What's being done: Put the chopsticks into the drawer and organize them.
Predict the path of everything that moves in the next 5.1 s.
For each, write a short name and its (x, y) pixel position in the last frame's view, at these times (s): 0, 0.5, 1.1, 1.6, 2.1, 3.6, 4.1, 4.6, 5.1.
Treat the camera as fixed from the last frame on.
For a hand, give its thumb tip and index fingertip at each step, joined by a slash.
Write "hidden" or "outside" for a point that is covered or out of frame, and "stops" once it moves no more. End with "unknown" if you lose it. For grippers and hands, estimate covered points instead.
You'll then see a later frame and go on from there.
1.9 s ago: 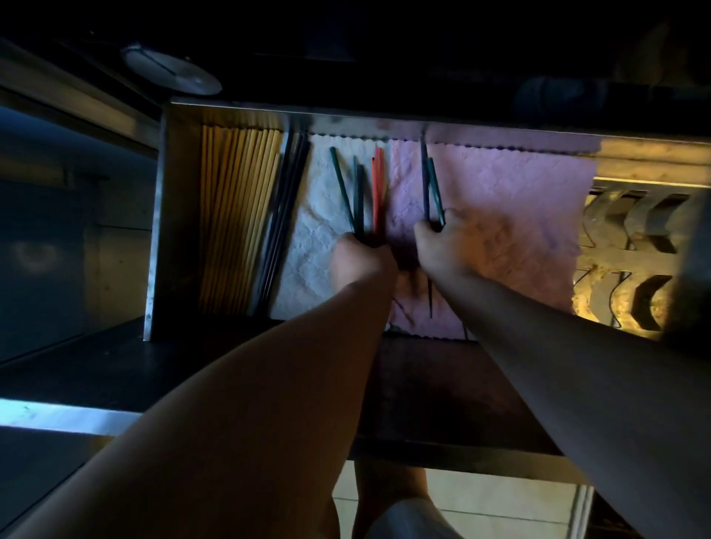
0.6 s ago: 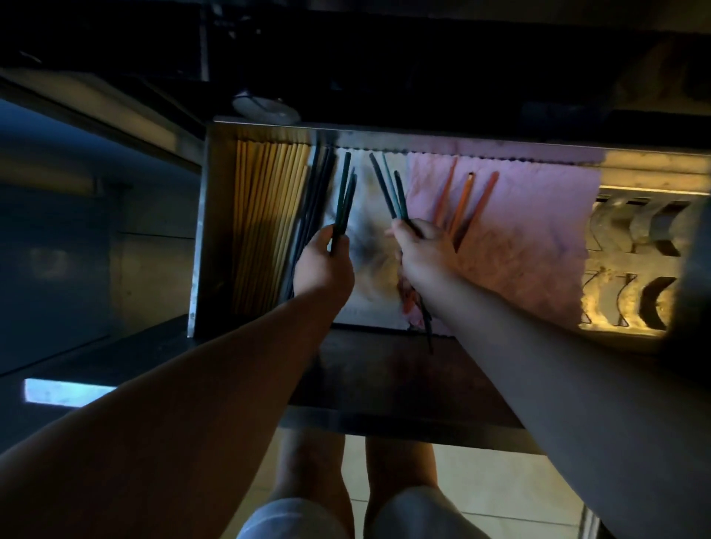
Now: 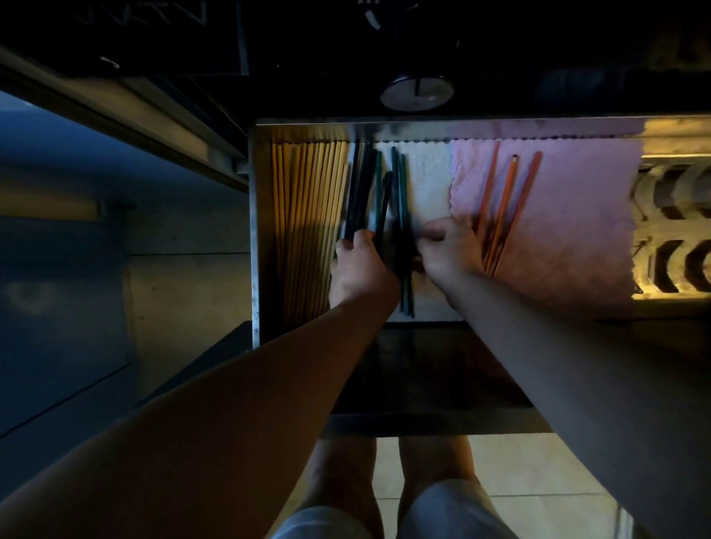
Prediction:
dark green chopstick: (374, 226) (383, 217) (384, 218) (384, 218) (398, 223) (396, 226) (369, 233) stops
black chopstick: (377, 241) (374, 240) (367, 236) (363, 232) stops
light blue chopstick: (383, 239) (375, 245) (375, 245) (375, 245) (381, 246) (392, 243) (392, 243) (407, 238) (412, 227)
left hand: (387, 265)/(371, 231) (374, 256)/(365, 232) (362, 252)/(353, 229) (363, 254)/(367, 228) (381, 253)/(379, 258) (363, 267)/(379, 214) (362, 271)/(385, 224) (359, 275)/(382, 224) (374, 274)/(398, 223)
right hand: (414, 241)/(411, 230) (411, 242)/(409, 230) (401, 244)/(400, 216) (398, 233)/(405, 214) (398, 215)/(403, 215) (388, 216)/(392, 219) (401, 228)/(398, 232) (397, 221)/(409, 225) (405, 225)/(413, 234)

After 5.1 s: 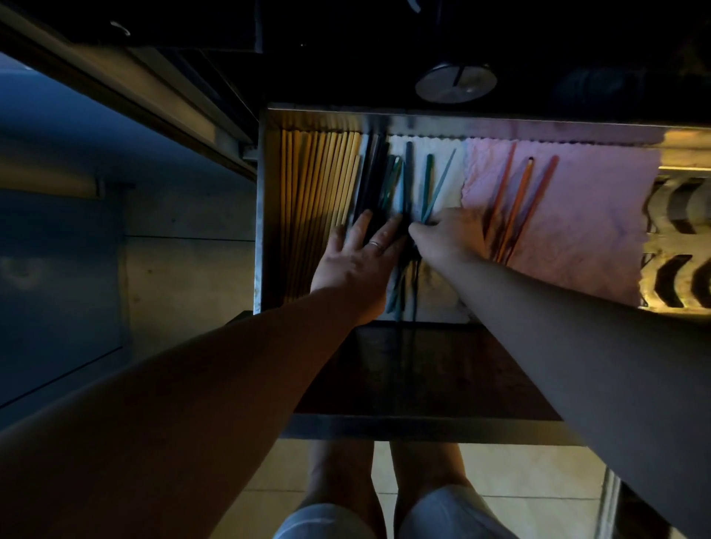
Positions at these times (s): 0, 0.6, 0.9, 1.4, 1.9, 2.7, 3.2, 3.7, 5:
dark green chopstick: (421, 233) (421, 233) (424, 233) (433, 233) (429, 231) (390, 234) stops
light blue chopstick: (422, 226) (406, 223) (389, 232) stops
dark blue-gray chopstick: (405, 226) (405, 226) (405, 226) (405, 226) (405, 226) (405, 226) (408, 226) (412, 229) (382, 232)
left hand: (379, 271)/(408, 220) (360, 277)/(394, 222) (362, 275)/(385, 219) (366, 270)/(385, 222) (370, 273)/(388, 229) (360, 258)/(381, 212) (366, 273)/(391, 221) (369, 261)/(389, 217) (376, 246)/(375, 222)
right hand: (414, 223)/(422, 233) (401, 217)/(401, 226) (407, 224)/(407, 233) (433, 211)/(453, 204) (425, 221)/(438, 218) (388, 223)/(393, 234) (408, 220)/(412, 214) (409, 216)/(415, 221) (394, 221)/(392, 223)

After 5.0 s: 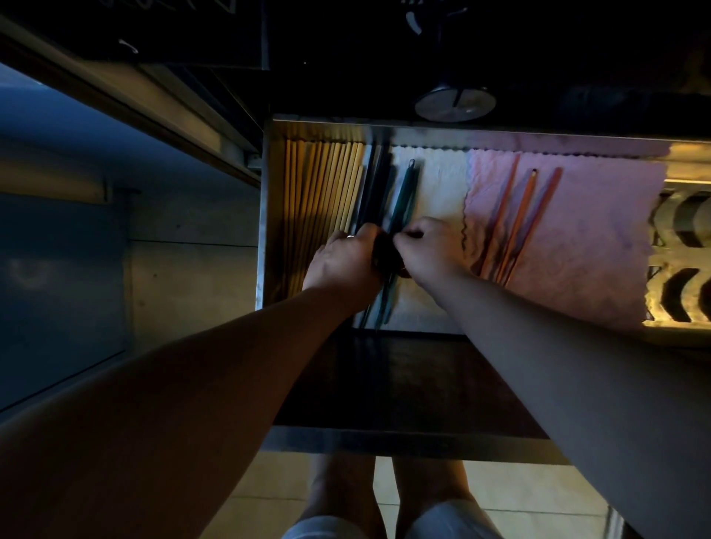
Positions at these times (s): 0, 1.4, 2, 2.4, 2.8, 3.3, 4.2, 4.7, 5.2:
red chopstick: (493, 231) (493, 231) (494, 234) (485, 237) (430, 244) (411, 241) stops
red chopstick: (526, 242) (526, 242) (527, 245) (517, 241) (475, 247) (430, 249) (420, 245) stops
orange chopstick: (512, 243) (512, 243) (512, 243) (512, 243) (512, 243) (512, 243) (516, 243) (456, 240) (426, 244)
light blue chopstick: (392, 236) (407, 237) stops
left hand: (379, 256)/(378, 232) (393, 287)/(415, 227) (518, 263)/(494, 235) (495, 252)/(472, 234) (446, 265)/(423, 251) (421, 263)/(401, 248) unknown
right hand: (396, 231)/(395, 233) (454, 242)/(449, 231) (545, 251)/(547, 244) (511, 244)/(513, 240) (468, 250)/(472, 259) (429, 260)/(428, 268) (505, 245)/(504, 236) (457, 241)/(455, 241) (431, 246)/(426, 250)

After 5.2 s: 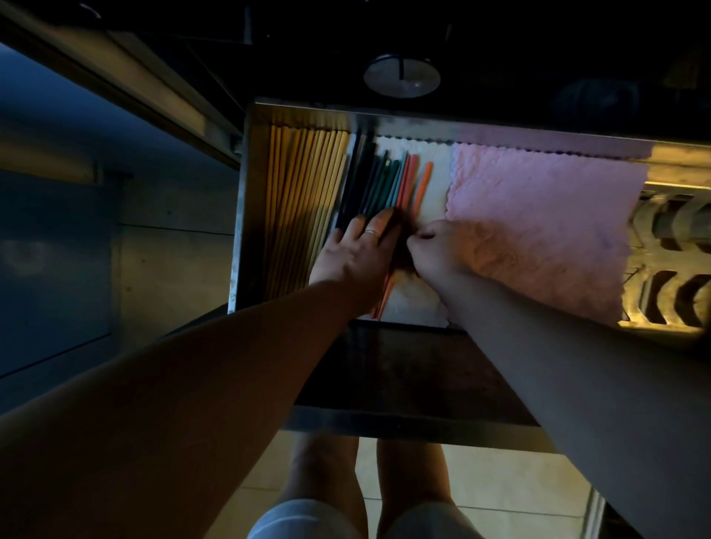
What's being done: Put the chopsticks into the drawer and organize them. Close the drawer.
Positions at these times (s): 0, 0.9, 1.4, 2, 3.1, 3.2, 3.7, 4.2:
stainless steel drawer: (494, 249) (494, 249) (494, 249) (494, 249) (555, 199) (556, 195) (548, 169) (542, 146)
left hand: (379, 264)/(402, 211) (356, 312)/(355, 237) outside/(409, 396) outside/(480, 515) (535, 262)/(504, 288) (549, 215)/(505, 250) (563, 16)/(508, 132) (534, 16)/(511, 95)
right hand: (411, 238)/(406, 242) (419, 264)/(439, 242) outside/(586, 410) outside/(673, 504) outside outside outside outside

